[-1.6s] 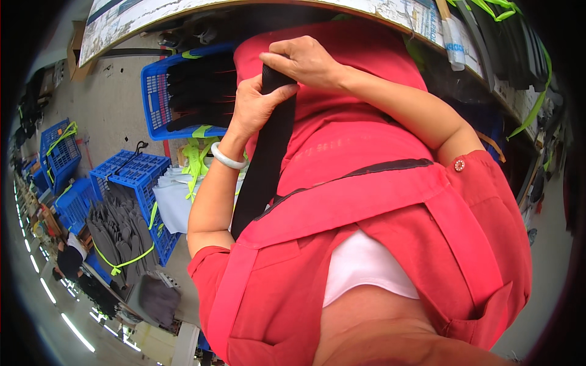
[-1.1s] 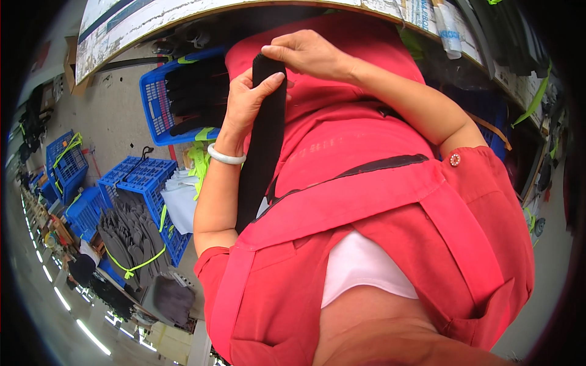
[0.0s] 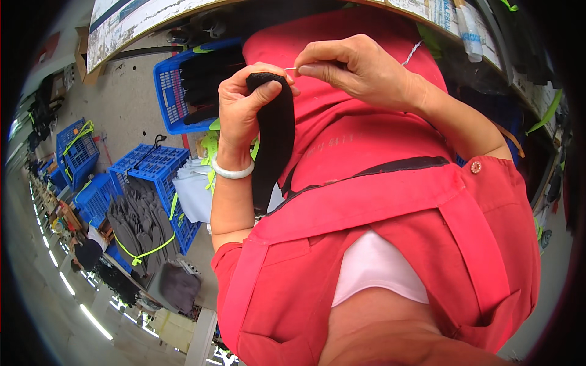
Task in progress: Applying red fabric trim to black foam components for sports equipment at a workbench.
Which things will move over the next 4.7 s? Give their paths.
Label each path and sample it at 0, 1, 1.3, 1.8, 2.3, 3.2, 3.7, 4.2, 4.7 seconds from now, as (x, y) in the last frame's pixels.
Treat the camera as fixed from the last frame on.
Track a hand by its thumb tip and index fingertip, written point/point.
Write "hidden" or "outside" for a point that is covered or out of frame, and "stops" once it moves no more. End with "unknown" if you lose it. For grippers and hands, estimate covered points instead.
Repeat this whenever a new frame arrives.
black padded strap with red backing: (273, 142) (270, 146) (270, 148) (275, 150) (231, 185) (231, 184) (276, 145) (217, 90) (199, 75)
thin metal needle tool: (295, 69) (303, 71) (302, 88) (303, 80) (313, 94) hidden hidden hidden hidden
left hand: (280, 85)/(284, 77) (294, 95)/(294, 83) (300, 103)/(300, 89) (304, 95)/(305, 85) (320, 104)/(319, 95) (321, 104)/(322, 96) (312, 85)/(293, 47) (232, 116)/(237, 113) (267, 94)/(268, 85)
right hand: (306, 73)/(302, 68) (314, 73)/(317, 76) (313, 88)/(314, 85) (311, 86)/(314, 98) (323, 92)/(327, 85) (325, 77)/(335, 81) (301, 57)/(301, 54) outside (269, 88)/(277, 87)

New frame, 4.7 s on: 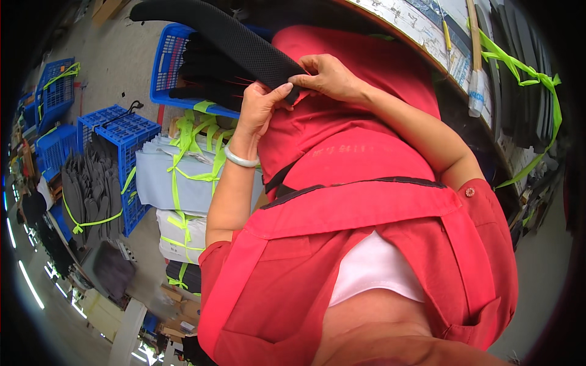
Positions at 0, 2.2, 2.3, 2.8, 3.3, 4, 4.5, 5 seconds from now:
black padded strap with red backing: (229, 38) (251, 65) (253, 67) (255, 64) (220, 49) (224, 64) (211, 81) (217, 73)
left hand: (287, 84)/(289, 77) (166, 83)/(179, 72) (166, 84)/(174, 77) (208, 62)/(220, 55) (278, 59)/(284, 54) (260, 71)/(269, 64) (247, 94)/(246, 95) (276, 115)/(280, 111)
right hand: (292, 79)/(298, 81) (323, 63)/(317, 56) (320, 69)/(312, 59) (324, 66)/(317, 63) (294, 60)/(301, 60) (265, 66)/(274, 64) (275, 65)/(272, 65) (323, 59)/(315, 51)

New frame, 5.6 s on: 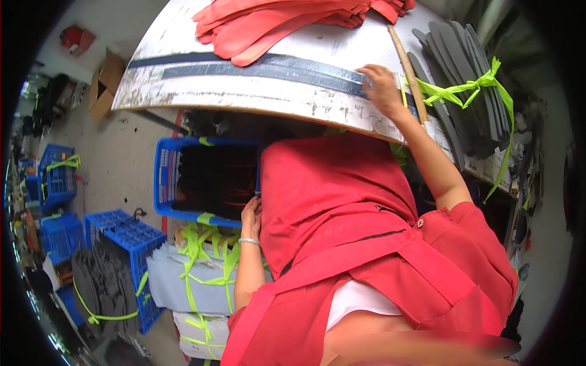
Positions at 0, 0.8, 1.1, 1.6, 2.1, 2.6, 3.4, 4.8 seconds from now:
bunch of red fabric sleeves: (275, 23) (282, 3) (281, 5) (291, 61) (295, 56) (291, 70) stops
red and black fabric sleeve: hidden hidden hidden (287, 70) (289, 79) (316, 140) (303, 125) (314, 132)
curved dark gray foam strip: (438, 108) (438, 108) (438, 108) (438, 108) (438, 108) (444, 110) (361, 159) (373, 193)
left hand: (255, 200)/(257, 195) (264, 210)/(266, 204) (262, 205)/(263, 200) (248, 194)/(248, 189) (262, 86)/(283, 91) (257, 92)/(264, 91) (235, 106)/(252, 97) (278, 145)/(303, 134)
right hand: (365, 83)/(358, 72) outside (320, 0)/outside (352, 90)/(335, 61) (360, 111)/(340, 95) (441, 130)/(445, 115) (393, 177)/(383, 166) (305, 144)/(314, 133)

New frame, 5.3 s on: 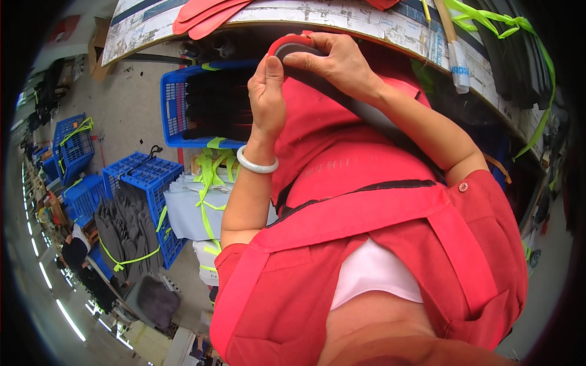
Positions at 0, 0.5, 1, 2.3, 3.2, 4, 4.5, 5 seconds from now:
red and black fabric sleeve: (298, 40) (326, 46) (323, 49) (202, 40) (257, 66) (256, 63) (251, 66) (244, 62)
curved dark gray foam strip: (368, 112) (372, 114) (368, 116) (349, 112) (400, 139) (387, 127) (382, 121) (372, 116)
left hand: (267, 57)/(293, 47) (285, 78)/(296, 68) (282, 78)/(292, 73) (202, 101)/(203, 53) (258, 48)/(271, 41) (279, 51)/(285, 50) (275, 52)/(283, 51) (271, 51)/(287, 49)
right hand: (289, 61)/(291, 53) (288, 89)/(300, 77) (286, 88)/(288, 78) (245, 56)/(230, 27) (299, 89)/(275, 67) (305, 91)/(291, 79) (309, 93)/(296, 81) (309, 91)/(290, 76)

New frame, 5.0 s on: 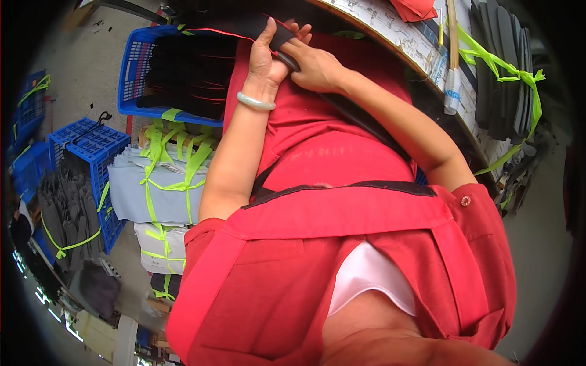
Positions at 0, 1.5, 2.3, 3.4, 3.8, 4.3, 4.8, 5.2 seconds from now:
curved dark gray foam strip: (353, 112) (294, 69) (282, 62) (286, 60) (293, 72) (279, 59) (293, 63) (289, 68)
left hand: (271, 20)/(288, 23) (275, 23)/(284, 25) (273, 24)/(275, 23) (273, 21)/(286, 24) (273, 20)/(280, 22) (271, 19)/(278, 21) (267, 16)/(287, 19) (274, 18)/(280, 21)

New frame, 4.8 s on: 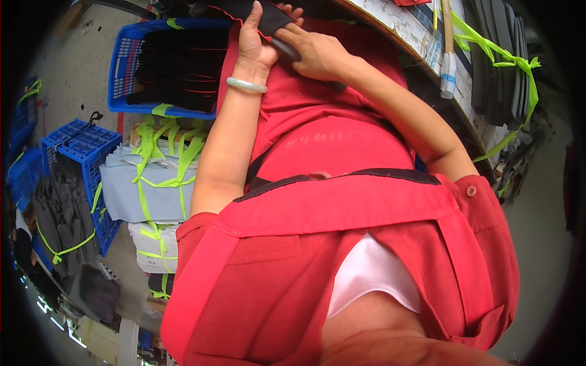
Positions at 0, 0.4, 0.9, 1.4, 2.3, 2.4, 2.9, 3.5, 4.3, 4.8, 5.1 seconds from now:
red and black fabric sleeve: (233, 9) (230, 10) (232, 9) (236, 7) (238, 6) (235, 4) (239, 6) (185, 11) outside outside (168, 11)
curved dark gray foam strip: (284, 48) (280, 53) (280, 53) (274, 43) (280, 52) (289, 60) (258, 39) hidden hidden hidden hidden
left hand: (257, 2)/(277, 5) (264, 3)/(270, 6) (253, 1)/(266, 4) (264, 2)/(281, 6) (259, 8)/(277, 5) (265, 11)/(277, 9) (252, 9)/(269, 6) (231, 26)/(241, 22) (281, 29)/(300, 53) (278, 21)/(286, 23) (228, 17)/(238, 16)
right hand: (296, 58)/(273, 36) (292, 61)/(275, 39) (292, 59)/(275, 39) (287, 50)/(267, 29) (293, 47)/(271, 39) (301, 59)/(278, 43) (282, 43)/(266, 36) (271, 63)/(257, 58) outside outside (278, 40)/(263, 31)

